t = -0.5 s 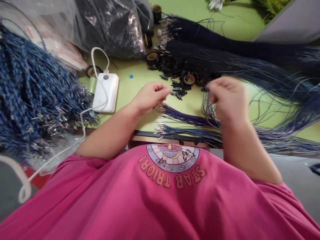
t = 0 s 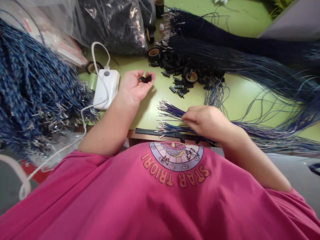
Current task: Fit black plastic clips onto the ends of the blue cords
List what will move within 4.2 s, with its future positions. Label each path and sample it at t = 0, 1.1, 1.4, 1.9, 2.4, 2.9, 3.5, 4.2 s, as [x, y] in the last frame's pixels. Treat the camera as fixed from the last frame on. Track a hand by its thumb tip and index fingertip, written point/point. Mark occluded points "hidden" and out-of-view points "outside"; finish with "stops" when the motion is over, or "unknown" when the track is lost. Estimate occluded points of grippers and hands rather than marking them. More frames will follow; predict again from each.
handful of black plastic clips: [146, 79] [164, 92] [169, 92] [168, 95] [166, 97] [167, 99] [161, 101] hidden
blue cord with metal tips: hidden [173, 127] [186, 110] [189, 105] [188, 106] [185, 107] [179, 106] [186, 105]
black plastic clip: hidden hidden hidden [178, 100] [179, 102] [179, 106] [171, 105] [177, 102]
left hand: [145, 75]/[140, 70] [170, 87]/[172, 85] [180, 96]/[175, 98] [178, 98]/[178, 97] [179, 104]/[178, 100] [178, 107]/[178, 104] [168, 110]/[170, 109] [175, 103]/[177, 100]
right hand: [187, 119]/[185, 120] [177, 129]/[173, 129] [187, 111]/[186, 114] [191, 106]/[190, 111] [189, 106]/[189, 113] [182, 109]/[183, 114] [181, 107]/[178, 109] [189, 106]/[185, 108]

